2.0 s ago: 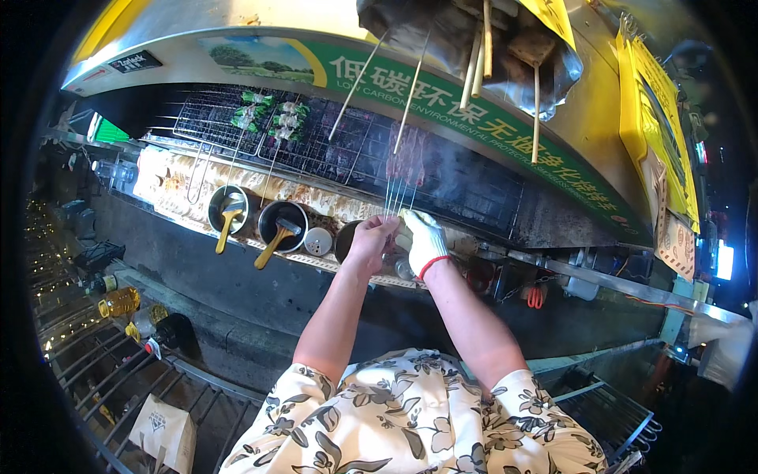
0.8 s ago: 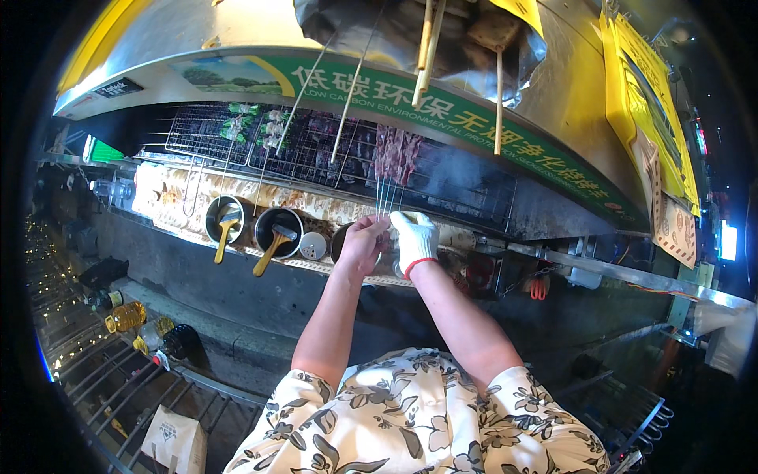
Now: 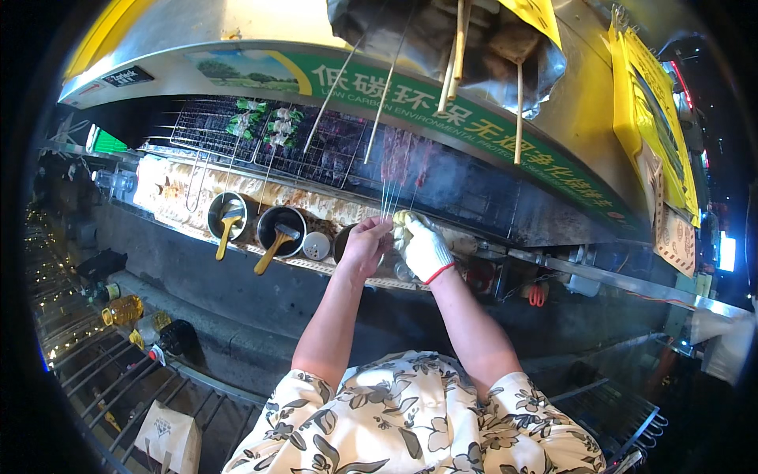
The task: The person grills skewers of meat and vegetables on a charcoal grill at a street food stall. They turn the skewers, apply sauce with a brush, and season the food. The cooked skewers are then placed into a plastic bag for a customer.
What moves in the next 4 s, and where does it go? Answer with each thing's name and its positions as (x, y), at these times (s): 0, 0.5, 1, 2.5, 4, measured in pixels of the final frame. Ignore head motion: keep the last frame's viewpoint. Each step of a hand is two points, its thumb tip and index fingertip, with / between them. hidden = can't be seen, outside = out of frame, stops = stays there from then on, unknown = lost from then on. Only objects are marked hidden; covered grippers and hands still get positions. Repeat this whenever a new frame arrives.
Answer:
right hand: (409, 216)/(403, 214) (409, 220)/(404, 217) (409, 216)/(404, 213) (411, 218)/(409, 217) (413, 127)/(421, 118)

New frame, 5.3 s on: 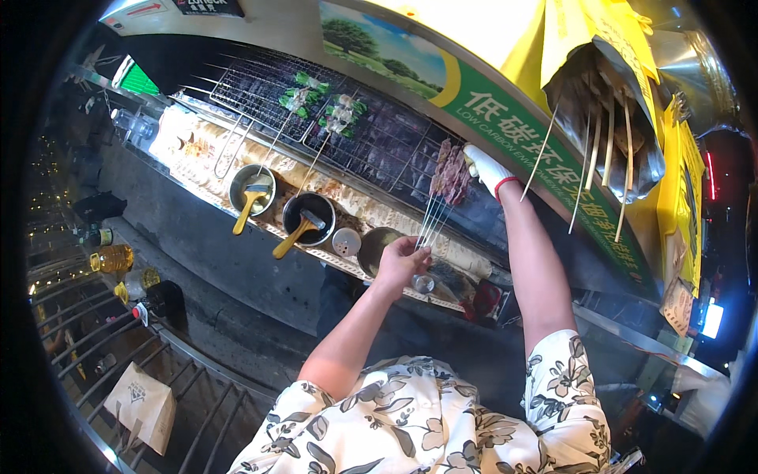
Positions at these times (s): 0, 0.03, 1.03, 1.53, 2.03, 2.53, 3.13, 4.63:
left hand: (429, 248)/(428, 244) (429, 249)/(427, 245) (426, 248)/(425, 243) (421, 252)/(420, 246) (365, 297)/(362, 288) (343, 310)/(340, 302) (366, 300)/(363, 292) (355, 298)/(353, 290)
right hand: (465, 152)/(469, 158) (464, 151)/(468, 159) (461, 170)/(464, 169) (467, 179)/(468, 173) (434, 278)/(434, 271) (381, 260)/(381, 257) (463, 202)/(462, 197) (465, 158)/(464, 160)

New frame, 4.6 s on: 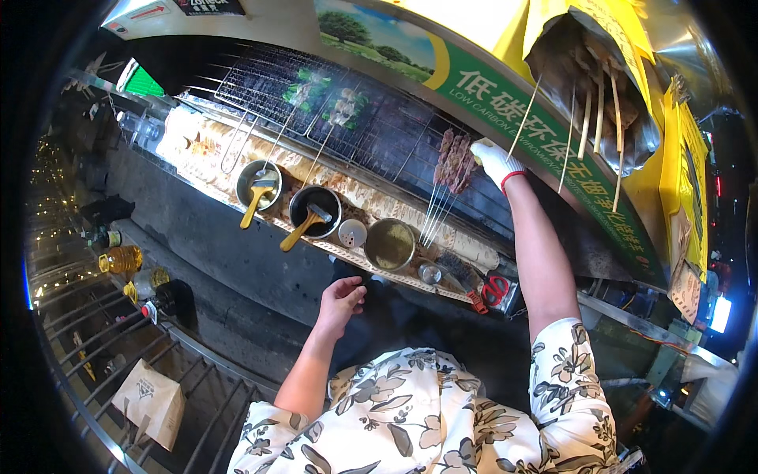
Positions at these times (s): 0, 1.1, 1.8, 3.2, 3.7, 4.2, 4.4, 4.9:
bunch of meat skewers: (452, 172) (452, 172) (452, 169) (462, 172) (460, 172) (459, 170) (459, 167) (467, 168)
left hand: (367, 287)/(365, 278) (397, 271)/(378, 247) (423, 230)/(413, 218) (440, 222)/(451, 232) (437, 222)/(436, 223) (433, 219)/(431, 219) stops
right hand: (481, 149)/(480, 152) (478, 147)/(483, 136) (493, 283)/(492, 273) (414, 299)/(413, 294) (395, 256)/(398, 253) (396, 267)/(397, 263) (425, 284)/(425, 278) (487, 145)/(487, 151)

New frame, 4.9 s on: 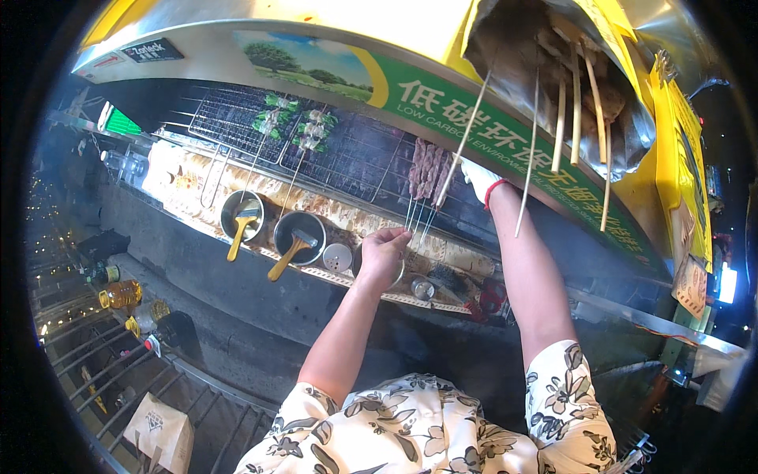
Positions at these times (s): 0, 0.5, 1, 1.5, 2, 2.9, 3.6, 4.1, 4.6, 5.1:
bunch of meat skewers: (429, 180) (416, 181) (415, 184) (413, 179) (416, 183) stops
left hand: (404, 233)/(403, 233) (402, 235)/(401, 234) (399, 239)/(399, 237) (404, 245)/(402, 243) (409, 252)/(410, 254) (411, 242)/(409, 246) (413, 244)/(412, 246) (412, 247)/(411, 247) (419, 255)/(386, 234) (365, 287)/(347, 265)
right hand: (449, 150)/(451, 156) (426, 181)/(430, 185) (418, 143)/(420, 148) (417, 185)/(417, 188) (449, 157)/(451, 163) (452, 161)/(452, 167) (438, 201)/(437, 198) (445, 177)/(448, 174) (454, 210)/(454, 199) (375, 277)/(377, 275)

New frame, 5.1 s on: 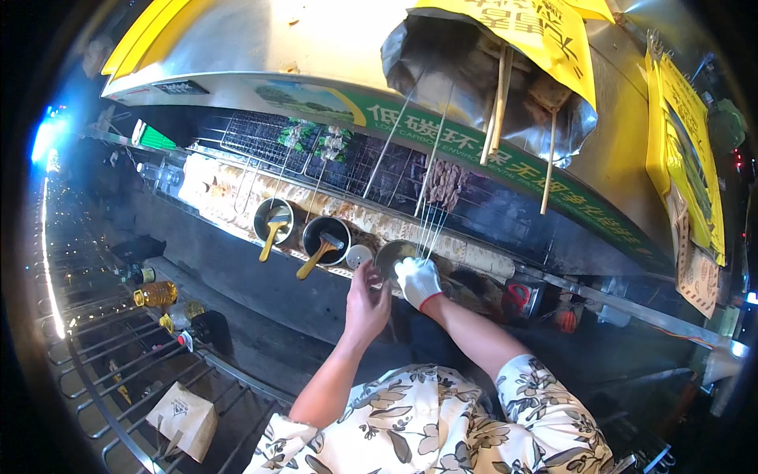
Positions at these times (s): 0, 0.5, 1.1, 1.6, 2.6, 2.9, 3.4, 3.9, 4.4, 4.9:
bunch of meat skewers: (442, 193) (442, 193) (442, 193) (442, 193) (442, 193) (442, 193) (435, 189) (434, 188) (472, 205) (442, 190)
left hand: (387, 284)/(371, 262) (384, 306)/(371, 288) (390, 299)/(376, 279) (382, 290)/(370, 271) (409, 273)/(388, 253) (421, 270)/(385, 244) (426, 252)/(405, 235) (408, 243)/(401, 235) (453, 258)/(455, 257) (431, 235)/(442, 244)
right hand: (402, 276)/(404, 274) (432, 279)/(433, 275) (465, 165)/(467, 165) (458, 162)/(463, 159) (446, 195)/(448, 195) (424, 283)/(427, 278) (446, 312)/(443, 301) (467, 312)/(464, 302) (475, 318)/(470, 312) (464, 331)/(462, 318)

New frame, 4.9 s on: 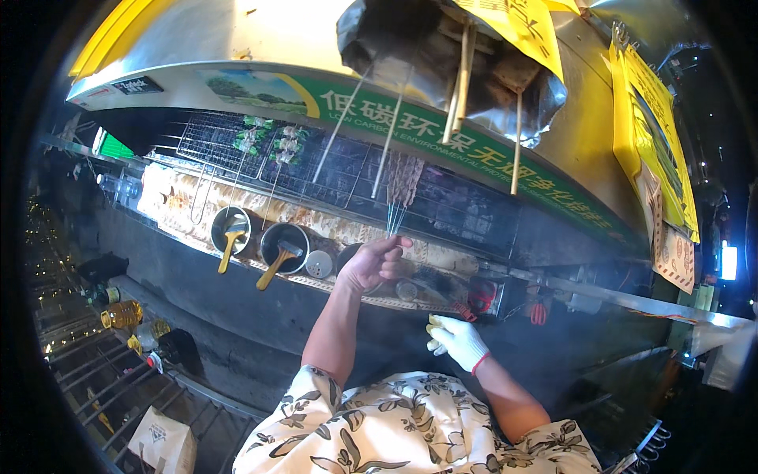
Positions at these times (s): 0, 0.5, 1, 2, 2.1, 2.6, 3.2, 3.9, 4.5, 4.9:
green pepper and meat skewer: (287, 146) (287, 146) (287, 146) (287, 146) (287, 146) (287, 146) (287, 146) (298, 146) (307, 150) (307, 150)
left hand: (392, 235)/(405, 244) (397, 237)/(395, 243) (400, 237)/(397, 239) (391, 246)/(393, 243) (391, 247)/(391, 242) (388, 242)/(389, 239) (373, 243)/(365, 239) (288, 216)/(293, 213) (269, 216)/(263, 211) (249, 203)/(252, 202)
right hand: (434, 332)/(431, 319) (415, 250)/(413, 250) (404, 231)/(401, 230) (411, 243)/(407, 241) (421, 259)/(418, 256) (446, 290)/(441, 285) (455, 295)/(449, 291) (387, 300)/(384, 297) (327, 303)/(328, 305) (288, 230)/(295, 223)

